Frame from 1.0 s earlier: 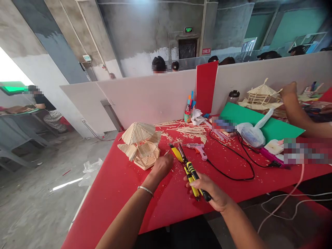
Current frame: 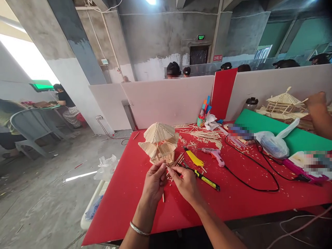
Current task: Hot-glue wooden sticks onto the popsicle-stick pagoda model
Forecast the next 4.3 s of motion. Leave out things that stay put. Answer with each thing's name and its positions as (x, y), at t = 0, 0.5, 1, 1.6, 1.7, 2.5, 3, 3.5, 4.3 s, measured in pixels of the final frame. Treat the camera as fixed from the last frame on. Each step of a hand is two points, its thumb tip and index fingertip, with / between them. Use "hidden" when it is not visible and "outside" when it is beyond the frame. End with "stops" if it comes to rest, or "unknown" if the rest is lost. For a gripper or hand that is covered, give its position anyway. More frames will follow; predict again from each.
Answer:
short wooden stick: (166, 165) (159, 155) (159, 153) (159, 152) (159, 152) (160, 152) (161, 175) (167, 179) hidden
left hand: (166, 165)/(164, 162) (161, 155)/(159, 161) (160, 154)/(158, 155) (160, 154)/(158, 155) (160, 154)/(158, 156) (162, 153)/(158, 157) (162, 175)/(160, 179) (167, 181)/(168, 185) (162, 177)/(164, 178)
right hand: (169, 169)/(165, 169) (163, 158)/(162, 161) (163, 158)/(162, 153) (164, 157)/(162, 155) (164, 157)/(162, 155) (164, 156)/(162, 155) (186, 176)/(183, 176) (180, 179)/(180, 182) (183, 178)/(179, 182)

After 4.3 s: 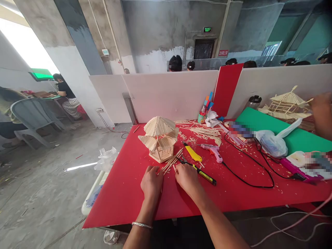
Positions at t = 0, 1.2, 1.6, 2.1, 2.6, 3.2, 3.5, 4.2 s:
yellow and black pliers: (196, 170) (196, 170) (196, 170) (196, 170) (196, 170) (187, 169) (191, 171) (197, 178)
short wooden stick: hidden (157, 148) (157, 147) (158, 146) (158, 147) (160, 155) (170, 161) (171, 161)
left hand: (160, 170)/(162, 171) (163, 149)/(158, 156) (162, 148)/(158, 153) (163, 147)/(158, 153) (162, 148)/(157, 153) (165, 158)/(163, 162) (175, 165)/(171, 165) (176, 166)/(171, 160)
right hand: (180, 172)/(177, 175) (165, 157)/(163, 155) (164, 154)/(163, 151) (164, 153)/(162, 150) (164, 153)/(162, 151) (181, 171)/(184, 160) (190, 186)/(195, 168) (192, 197)/(180, 183)

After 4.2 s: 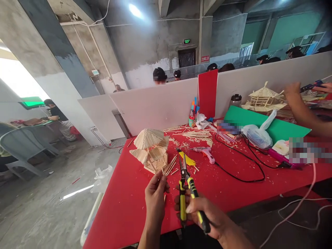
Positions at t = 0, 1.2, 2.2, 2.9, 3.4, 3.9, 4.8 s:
yellow and black pliers: (187, 185) (172, 189) (173, 191) (172, 192) (172, 191) (171, 189) (170, 192)
short wooden stick: (163, 172) (156, 175) (156, 177) (160, 176) stops
left hand: (168, 176)/(164, 170) (163, 185)/(166, 179) (163, 187)/(167, 181) (163, 185)/(167, 179) (163, 187)/(168, 181) (161, 183)/(164, 176) (160, 183)/(163, 182)
right hand: (188, 206)/(176, 193) (182, 211)/(176, 183) (179, 210)/(173, 193) (170, 213)/(171, 195) (170, 213)/(169, 194) (167, 206)/(168, 196) (179, 215)/(170, 196)

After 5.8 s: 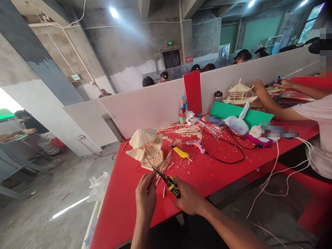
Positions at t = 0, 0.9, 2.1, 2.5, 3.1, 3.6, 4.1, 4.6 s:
yellow and black pliers: (169, 183) (187, 171) (177, 160) stops
short wooden stick: (156, 170) (152, 168) (147, 157) (147, 156) stops
left hand: (156, 177)/(159, 176) (152, 166)/(153, 166) (149, 157)/(149, 161) (148, 156)/(148, 161) (147, 158)/(149, 162) stops
right hand: (180, 200)/(174, 191) (173, 172)/(171, 170) (152, 160)/(150, 160) (151, 159)/(150, 159) stops

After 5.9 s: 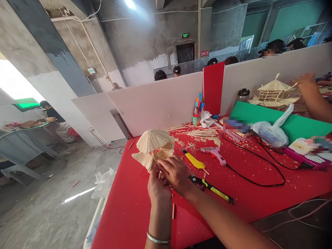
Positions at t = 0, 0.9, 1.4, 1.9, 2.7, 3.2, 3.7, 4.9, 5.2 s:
pink hot glue gun: (214, 152) (214, 152) (214, 152) (213, 152) (171, 155) (165, 153) (166, 156) (171, 150) (171, 147)
short wooden stick: (155, 160) (158, 165) (165, 166) (168, 166) (171, 169) (166, 168) (169, 168) stops
left hand: (155, 165)/(157, 166) (160, 168)/(161, 170) (170, 167)/(167, 169) (172, 169)/(171, 165) (174, 171)/(172, 172) (169, 170)/(169, 173) (173, 168)/(172, 175) stops
right hand: (159, 166)/(158, 161) (163, 172)/(160, 169) (190, 167)/(187, 165) (217, 158)/(216, 155) (172, 173)/(177, 165) (169, 171)/(174, 164) (177, 169)/(181, 163) (176, 168)/(175, 164) (176, 166)/(177, 163)

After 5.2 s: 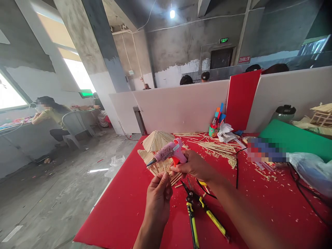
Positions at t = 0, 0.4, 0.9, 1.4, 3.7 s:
pink hot glue gun: (169, 151) (166, 154) (176, 143) (172, 148) (187, 136)
short wooden stick: (165, 170) (165, 169) (158, 167) (156, 165) (153, 160)
left hand: (168, 173)/(167, 178) (167, 173)/(166, 176) (163, 172)/(162, 178) (161, 171)/(159, 174) (159, 168)/(156, 170)
right hand: (170, 171)/(173, 169) (171, 171)/(171, 168) (176, 160)/(180, 158) (177, 155)/(173, 149) (193, 143)/(188, 133)

